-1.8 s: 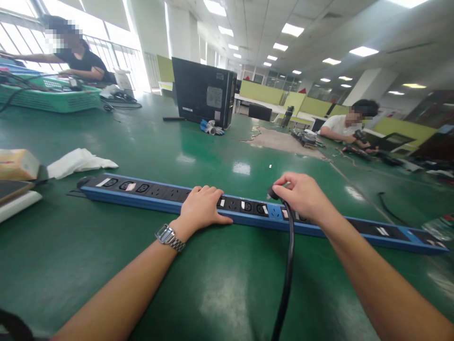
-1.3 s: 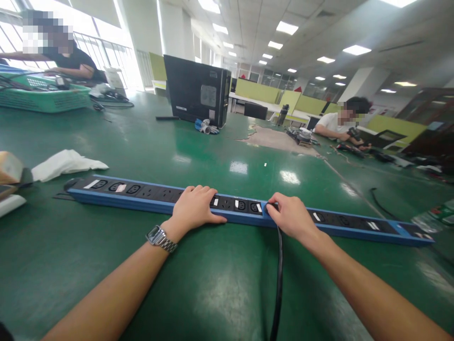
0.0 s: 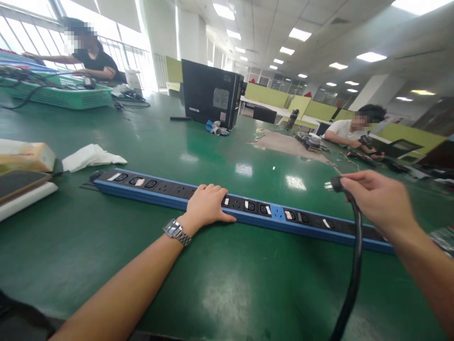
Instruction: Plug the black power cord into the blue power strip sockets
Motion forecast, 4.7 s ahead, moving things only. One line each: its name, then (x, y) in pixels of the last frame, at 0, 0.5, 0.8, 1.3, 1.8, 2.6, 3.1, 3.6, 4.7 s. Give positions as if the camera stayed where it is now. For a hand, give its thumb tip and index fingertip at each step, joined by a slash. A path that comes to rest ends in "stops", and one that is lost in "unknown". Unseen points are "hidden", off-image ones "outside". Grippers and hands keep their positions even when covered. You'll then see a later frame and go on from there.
black power cord with plug: (358, 246) (245, 256) (237, 262) (298, 259) (293, 267) (348, 274) (347, 266) (352, 240) (295, 264)
right hand: (330, 187)/(329, 188) (242, 195)/(241, 198) (237, 200)/(237, 202) (281, 199)/(280, 202) (282, 204)/(281, 207) (319, 217)/(318, 219) (315, 218)/(316, 219) (319, 189)/(320, 192) (284, 207)/(281, 210)

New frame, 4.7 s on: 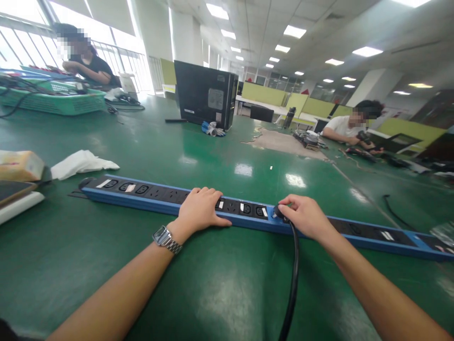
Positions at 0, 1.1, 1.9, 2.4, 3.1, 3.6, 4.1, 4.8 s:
black power cord with plug: (296, 265) (354, 273) (233, 260) (251, 251) (294, 259) (351, 271) (342, 254) (232, 259)
right hand: (284, 206)/(281, 208) (320, 215)/(318, 217) (239, 196)/(236, 198) (251, 185)/(247, 187) (293, 196)/(290, 196) (323, 215)/(318, 215) (313, 194)/(311, 195) (235, 199)/(232, 200)

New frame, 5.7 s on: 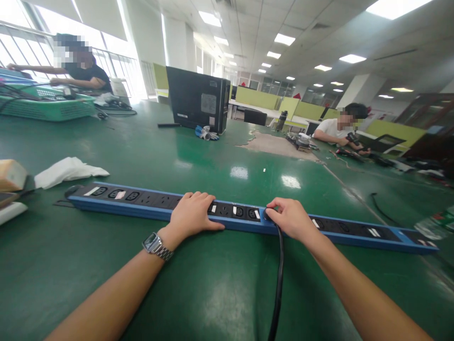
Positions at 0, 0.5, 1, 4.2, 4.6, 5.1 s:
black power cord with plug: (281, 267) (339, 262) (338, 270) (206, 260) (212, 259) (266, 263)
left hand: (223, 227)/(214, 205) (223, 227)/(214, 205) (223, 227)/(215, 204) (220, 212)/(228, 201) (221, 212)/(228, 203) (268, 219)/(272, 209)
right hand: (268, 210)/(266, 211) (313, 207)/(312, 208) (310, 216)/(307, 217) (316, 212)/(321, 230) (295, 228)/(308, 249) (306, 220)/(308, 238)

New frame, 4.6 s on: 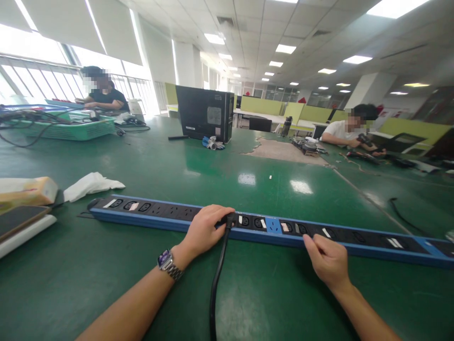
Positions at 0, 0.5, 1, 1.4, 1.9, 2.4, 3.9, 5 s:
black power cord with plug: (219, 270) (275, 275) (312, 267) (338, 280) (349, 261) (238, 274) (306, 271) (340, 272)
left hand: (227, 222)/(234, 212) (275, 228)/(279, 218) (253, 240)/(247, 212) (226, 234)/(220, 206) (221, 235)/(212, 210) stops
right hand: (305, 239)/(320, 261) (315, 230)/(319, 249) (294, 204)/(289, 197) (319, 223)/(314, 224) (317, 197)/(314, 197) (228, 210)/(232, 217) (275, 209)/(270, 213) (311, 203)/(307, 203)

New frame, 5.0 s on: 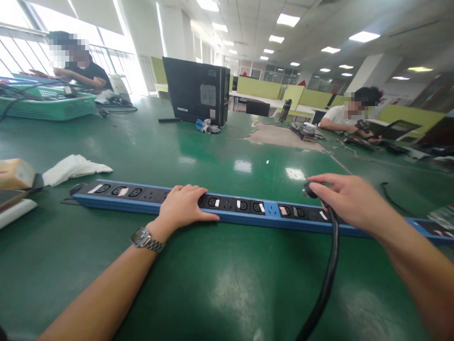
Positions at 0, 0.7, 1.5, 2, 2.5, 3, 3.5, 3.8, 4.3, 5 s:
black power cord with plug: (334, 251) (344, 265) (225, 262) (262, 244) (283, 263) (350, 258) (341, 267) (343, 252) (232, 259) (289, 248)
right hand: (309, 186)/(304, 186) (318, 206)/(313, 207) (227, 199)/(230, 201) (247, 179)/(246, 180) (271, 202)/(269, 202) (319, 193)/(313, 193) (313, 207)/(309, 209) (310, 187)/(306, 189) (230, 192)/(229, 196) (268, 179)/(266, 183)

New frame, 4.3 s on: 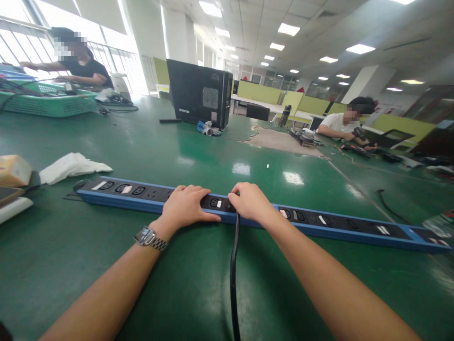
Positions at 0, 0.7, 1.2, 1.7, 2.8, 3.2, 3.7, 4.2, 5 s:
black power cord with plug: (233, 262) (291, 251) (290, 267) (344, 272) (239, 261) (239, 258) (284, 265) (338, 266) (342, 253)
right hand: (232, 195)/(231, 198) (271, 182)/(268, 186) (273, 205)/(271, 208) (319, 205)/(315, 207) (232, 196)/(231, 200) (240, 186)/(237, 190) (271, 206)/(270, 207) (316, 207)/(312, 209) (315, 193)/(312, 196)

